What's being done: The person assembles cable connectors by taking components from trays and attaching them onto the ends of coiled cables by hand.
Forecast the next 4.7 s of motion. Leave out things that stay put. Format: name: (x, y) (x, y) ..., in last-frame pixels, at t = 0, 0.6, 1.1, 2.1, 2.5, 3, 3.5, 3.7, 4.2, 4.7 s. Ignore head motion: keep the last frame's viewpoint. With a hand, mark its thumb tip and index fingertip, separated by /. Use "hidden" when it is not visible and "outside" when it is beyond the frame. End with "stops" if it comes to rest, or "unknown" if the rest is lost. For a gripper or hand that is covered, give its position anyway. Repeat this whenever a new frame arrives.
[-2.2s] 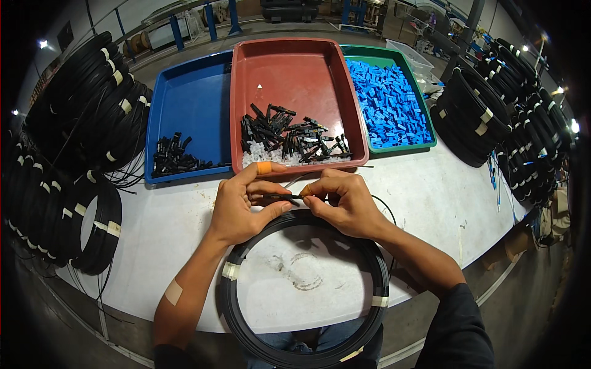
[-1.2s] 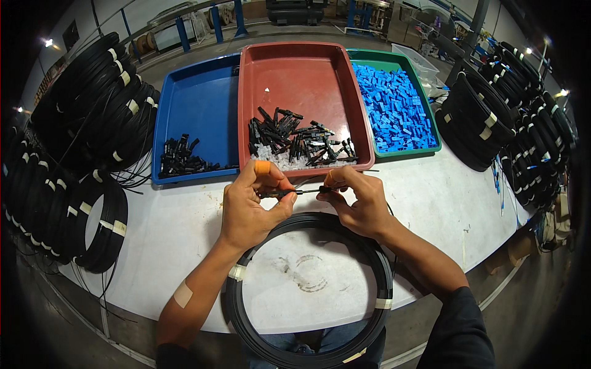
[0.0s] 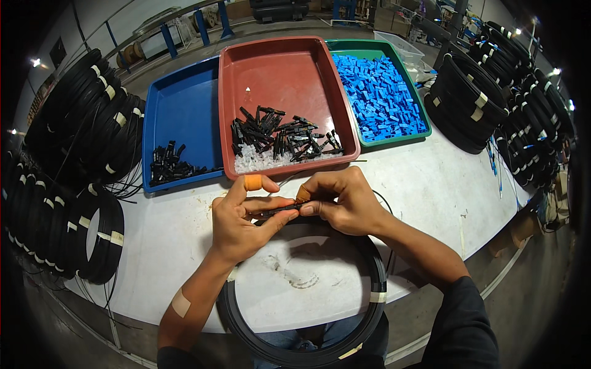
coiled black cable with tape bands: (302, 292) (302, 289) (302, 289) (302, 289) (302, 289) (299, 280) (298, 277) (301, 282) stops
black connector body: (282, 208) (282, 202) (281, 204) (276, 203) (275, 205) (279, 221) (279, 223) (277, 223) (282, 183) (287, 182)
small clear plastic clip: hidden hidden hidden hidden hidden hidden hidden hidden (269, 174) (279, 183)
left hand: (290, 212)/(272, 186) (288, 207)/(272, 179) (291, 209)/(279, 185) (278, 206)/(259, 179) (282, 214)/(262, 175) (259, 171)/(266, 164) (264, 155)/(271, 152) (259, 149)/(266, 146) (265, 179)/(263, 168) (273, 193)/(271, 180)
right hand: (302, 210)/(302, 200) (307, 209)/(297, 193) (307, 208)/(301, 196) (324, 205)/(288, 198) (319, 207)/(289, 201) (319, 224)/(284, 216) (317, 226)/(288, 216) (317, 224)/(284, 214) (322, 192)/(293, 180) (324, 190)/(298, 179)

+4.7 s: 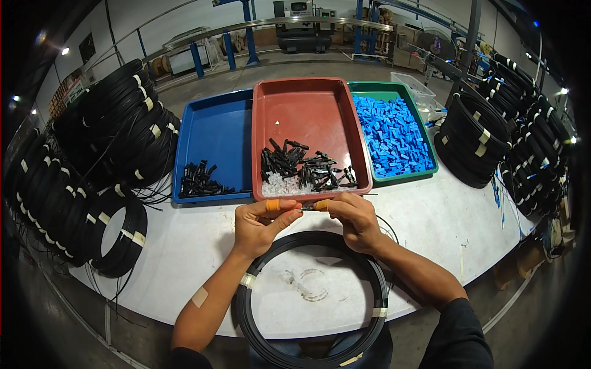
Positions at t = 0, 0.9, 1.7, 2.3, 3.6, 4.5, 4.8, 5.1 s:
coiled black cable with tape bands: (311, 299) (310, 299) (312, 302) (311, 302) (312, 302) (305, 299) (313, 291) (322, 270)
black connector body: (307, 208) (306, 211) (317, 225) (317, 233) (316, 230) (294, 221) (292, 232) (289, 238)
left hand: (295, 215)/(294, 204) (295, 216)/(294, 206) (305, 242)/(306, 207) (298, 242)/(309, 199) (298, 238)/(309, 194) (283, 218)/(277, 192) (341, 178)/(347, 168) (395, 164)/(404, 162)
right hand: (338, 217)/(318, 205) (336, 220)/(315, 207) (330, 221)/(325, 213) (326, 231)/(323, 225) (328, 224)/(325, 218) (310, 224)/(312, 219) (306, 233)/(307, 232) (302, 238)/(305, 236)

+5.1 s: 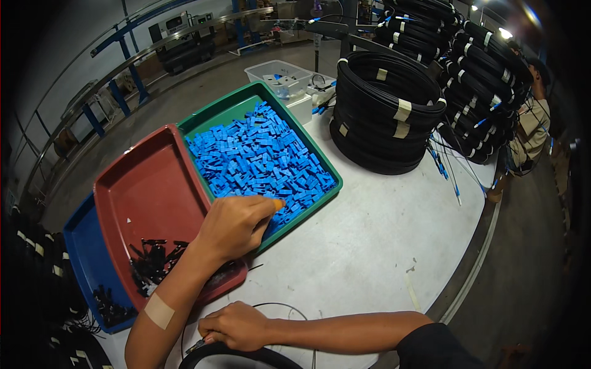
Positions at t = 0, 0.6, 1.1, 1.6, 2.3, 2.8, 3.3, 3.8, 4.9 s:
coiled black cable with tape bands: (245, 362) (250, 362) outside outside outside outside outside outside outside
black connector body: (196, 346) (205, 332) (212, 321) (194, 318) (188, 340) (193, 345) (194, 343) (193, 341) (199, 317)
blue connector housing: hidden hidden (178, 283) (171, 324) (176, 345) (182, 347) (183, 346) (182, 343) (185, 340)
left hand: (272, 214)/(283, 207) (286, 181)/(287, 179) (184, 294)/(176, 273) (182, 329)/(174, 318) (187, 348)/(181, 340) (193, 349)/(190, 342) (194, 349)/(191, 341) (193, 346)/(190, 339) (192, 343)/(180, 337)
right hand: (208, 341)/(211, 334) (209, 339)/(215, 330) (223, 317)/(219, 313) (206, 316)/(202, 311) (224, 332)/(190, 343) (232, 335)/(188, 347) (231, 336)/(193, 346) (226, 336)/(190, 346) (215, 315)/(205, 314)

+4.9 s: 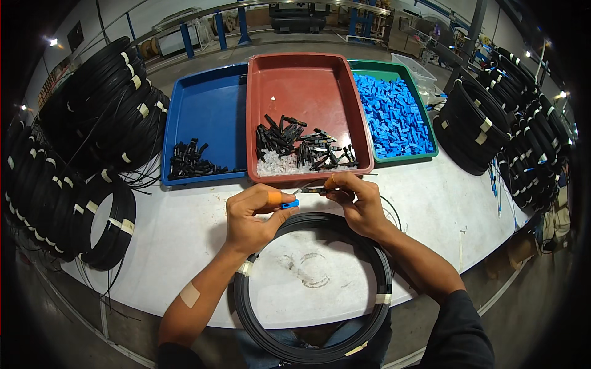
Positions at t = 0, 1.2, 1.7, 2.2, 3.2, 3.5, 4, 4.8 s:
black connector body: (314, 190) (316, 203) (315, 206) (317, 216) (315, 210) (314, 210) (315, 218) (314, 218)
blue connector housing: (290, 204) (303, 213) (304, 219) (305, 223) (307, 214) (305, 212) hidden hidden
left hand: (295, 211)/(290, 197) (301, 221)/(303, 188) (304, 223)/(309, 193) (306, 228)/(303, 195) (305, 220)/(302, 207) (303, 218)/(299, 207) (305, 225)/(303, 217) (307, 224)/(304, 217)
right hand: (328, 194)/(327, 186) (324, 201)/(323, 191) (324, 201)/(321, 196) (331, 208)/(330, 206) (327, 212)/(326, 205) (329, 211)/(325, 201) (329, 221)/(325, 208) (326, 217)/(322, 208)

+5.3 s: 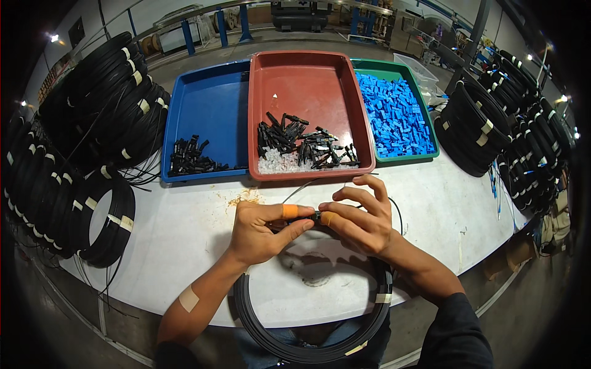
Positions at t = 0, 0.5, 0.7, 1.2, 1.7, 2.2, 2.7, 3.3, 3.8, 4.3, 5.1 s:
left hand: (308, 225)/(306, 214) (311, 225)/(312, 216) (308, 223)/(309, 214) (303, 219)/(304, 208) (306, 217)/(308, 206) (312, 221)/(313, 212) (313, 224)/(313, 218) (311, 227)/(313, 220) (310, 231)/(314, 225) (310, 227)/(308, 219) (307, 225)/(308, 217)

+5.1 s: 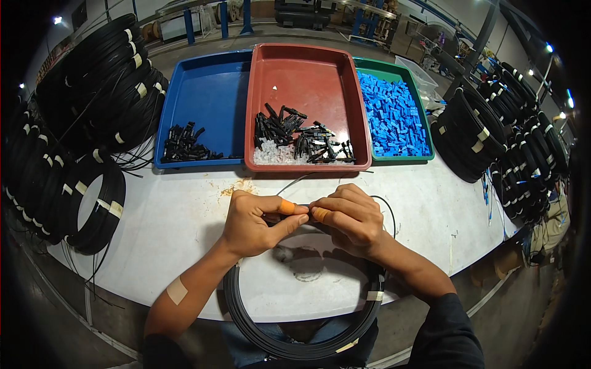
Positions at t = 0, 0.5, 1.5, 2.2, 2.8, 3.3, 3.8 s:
left hand: (301, 218)/(302, 210) (301, 217)/(300, 211) (303, 218)/(299, 215) (301, 223)/(301, 223) (303, 219)/(304, 212) (304, 220)/(304, 215) (301, 222)/(302, 218)
right hand: (315, 216)/(320, 213) (326, 211)/(317, 210) (321, 214)/(318, 212) (320, 227)/(312, 215) (322, 219)/(318, 210) (324, 221)/(319, 212) (317, 216)/(320, 216)

